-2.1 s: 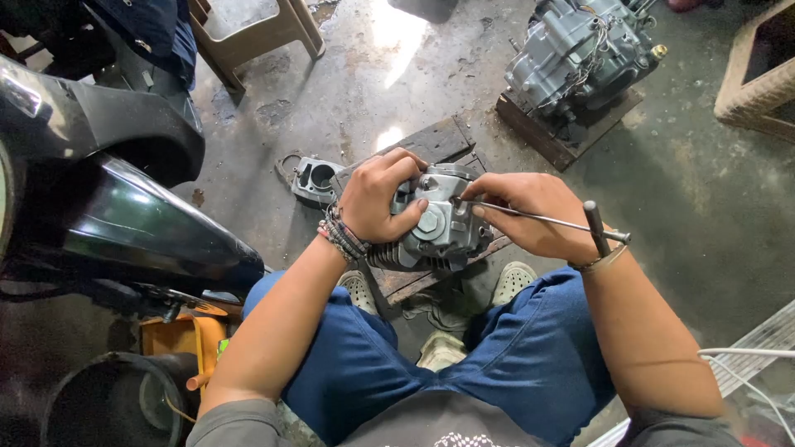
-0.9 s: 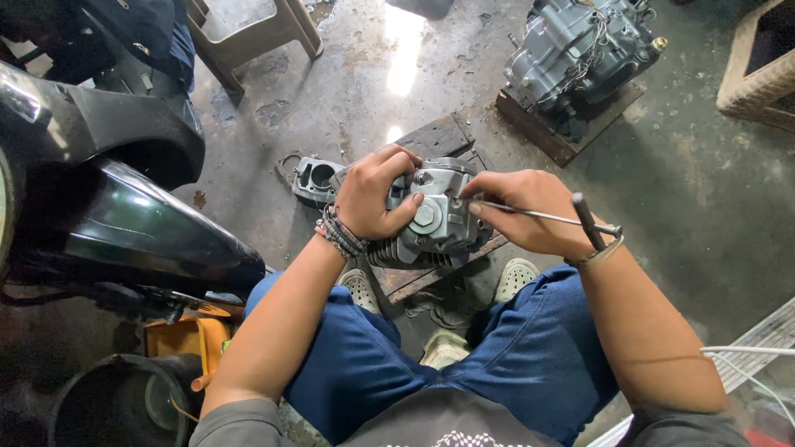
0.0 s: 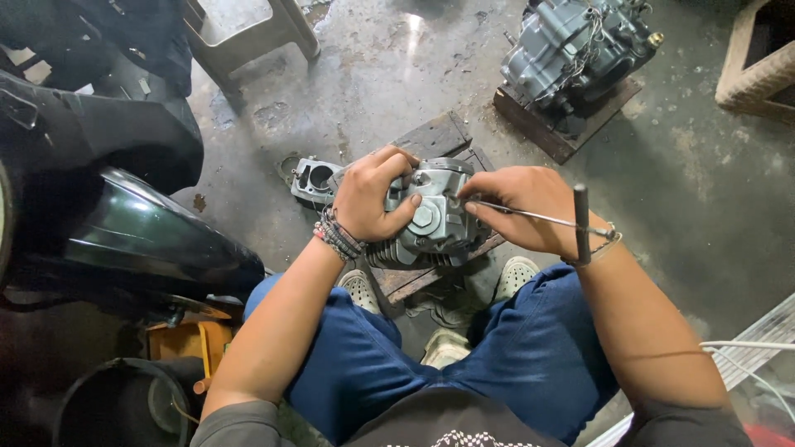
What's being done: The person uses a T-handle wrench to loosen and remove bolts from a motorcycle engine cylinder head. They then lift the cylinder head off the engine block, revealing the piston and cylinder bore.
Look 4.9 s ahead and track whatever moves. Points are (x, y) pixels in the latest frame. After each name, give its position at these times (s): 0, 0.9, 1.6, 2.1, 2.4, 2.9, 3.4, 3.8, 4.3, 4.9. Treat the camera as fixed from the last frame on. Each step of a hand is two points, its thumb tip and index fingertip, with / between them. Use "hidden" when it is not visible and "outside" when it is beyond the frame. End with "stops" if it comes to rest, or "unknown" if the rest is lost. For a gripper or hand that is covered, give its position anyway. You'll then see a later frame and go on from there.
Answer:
metal T-handle wrench: (547, 219) (545, 220) (552, 196) (548, 202) (546, 204) (551, 198) (553, 198) (553, 204) (555, 196) (555, 206)

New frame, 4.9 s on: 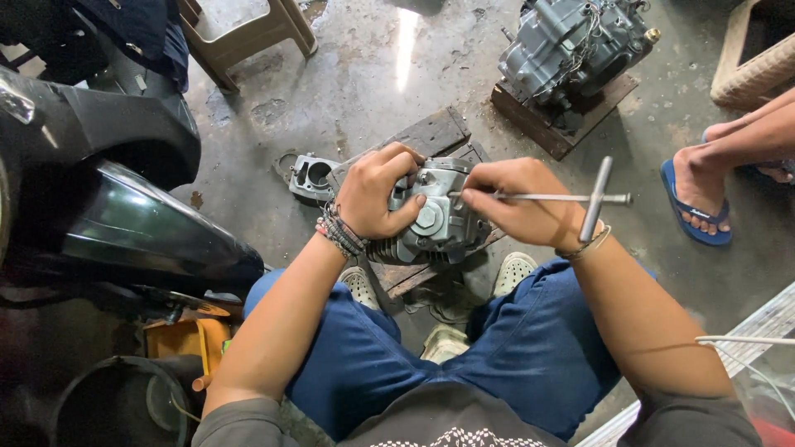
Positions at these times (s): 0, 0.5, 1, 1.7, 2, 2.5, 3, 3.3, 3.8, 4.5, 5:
metal T-handle wrench: (555, 197) (563, 181) (560, 197) (554, 197) (556, 182) (559, 186) (556, 186) (556, 190) (552, 202) (555, 188) (555, 183)

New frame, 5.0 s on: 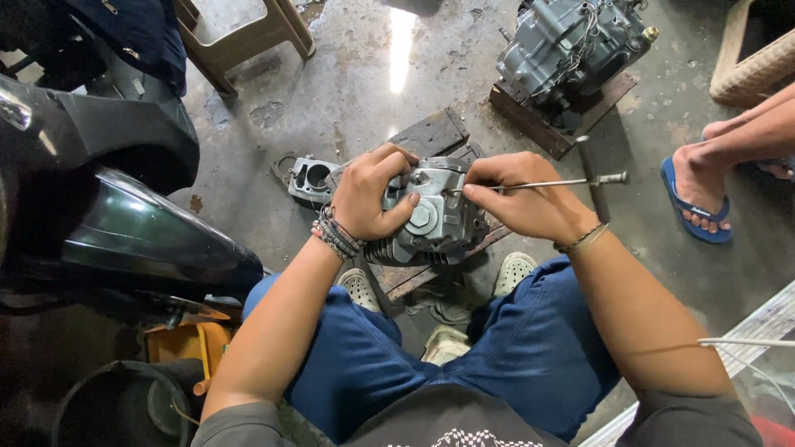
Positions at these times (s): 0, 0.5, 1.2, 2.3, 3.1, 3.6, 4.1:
right hand: (466, 190)/(466, 195) (463, 204)/(463, 210) (467, 193)/(469, 198) (469, 203)/(464, 209) (459, 194)/(463, 202) (462, 203)/(465, 212) (462, 192)/(469, 200)

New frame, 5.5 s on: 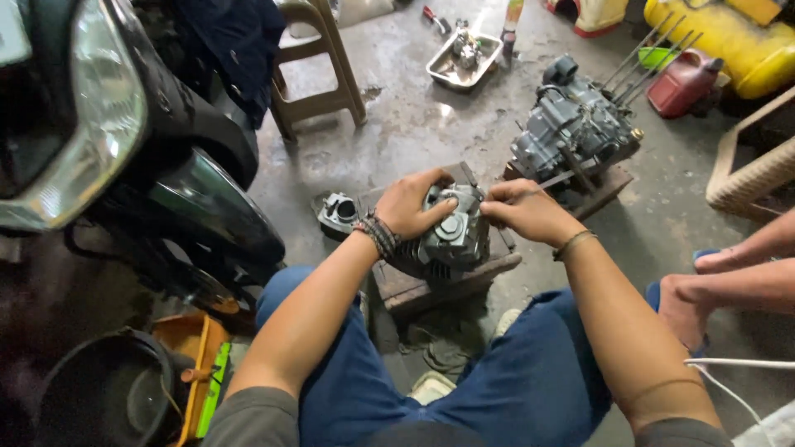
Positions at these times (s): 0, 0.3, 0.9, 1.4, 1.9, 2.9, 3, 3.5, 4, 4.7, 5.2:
metal T-handle wrench: (544, 184) (526, 187) (538, 194) (528, 221) (523, 220) (525, 230) (530, 218) (525, 226) (530, 219) (521, 221) (528, 224)
grey finned cylinder head: (445, 231) (466, 243) (441, 231) (429, 222) (430, 225) stops
left hand: (456, 201)/(453, 179) (488, 220)/(486, 198) (444, 194)/(448, 175) (414, 188)/(427, 172) (421, 181)/(431, 179) (428, 185)/(435, 181) stops
right hand: (481, 213)/(495, 224) (492, 210)/(490, 219) (471, 204)/(472, 212) (470, 211)/(458, 212) (466, 211)/(452, 209) (465, 220)/(465, 221) (464, 216)/(463, 218) (464, 218)/(463, 217) (466, 217)/(460, 214) (460, 211)/(461, 218) (461, 220)/(461, 224)

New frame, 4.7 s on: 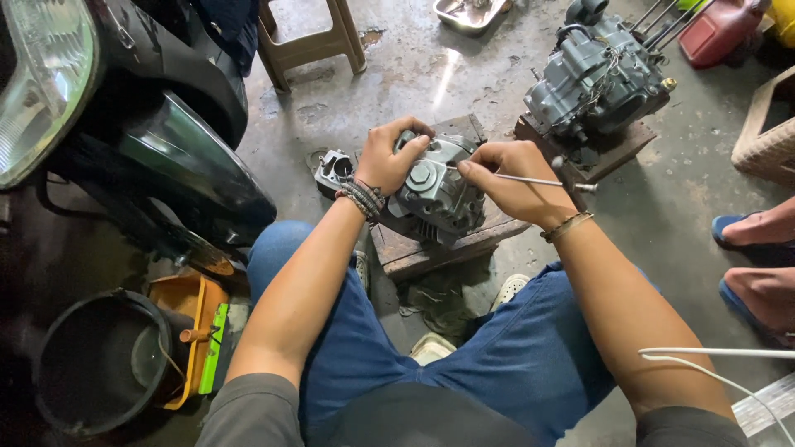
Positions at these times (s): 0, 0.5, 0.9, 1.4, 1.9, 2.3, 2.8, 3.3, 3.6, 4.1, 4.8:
metal T-handle wrench: (534, 180) (541, 184) (544, 184) (546, 170) (544, 180) (551, 169) (543, 175) (547, 176) (546, 181) (544, 173) (545, 181)

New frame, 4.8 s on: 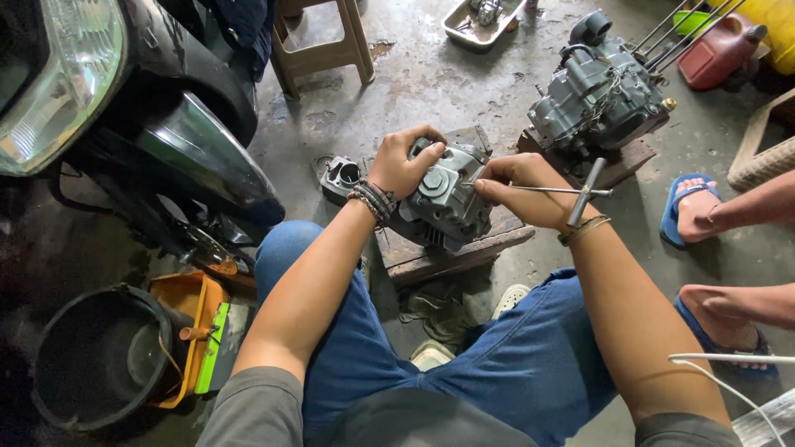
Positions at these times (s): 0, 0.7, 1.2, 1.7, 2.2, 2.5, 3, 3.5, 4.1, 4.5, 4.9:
right hand: (473, 189)/(473, 196) (480, 178)/(480, 183) (481, 173)/(483, 182) (472, 187)/(471, 195) (477, 176)/(479, 183) (479, 178)/(479, 182) (484, 177)/(488, 190) (482, 185)/(486, 192) (485, 179)/(486, 187) (481, 181)/(483, 189) (483, 187)/(486, 194)

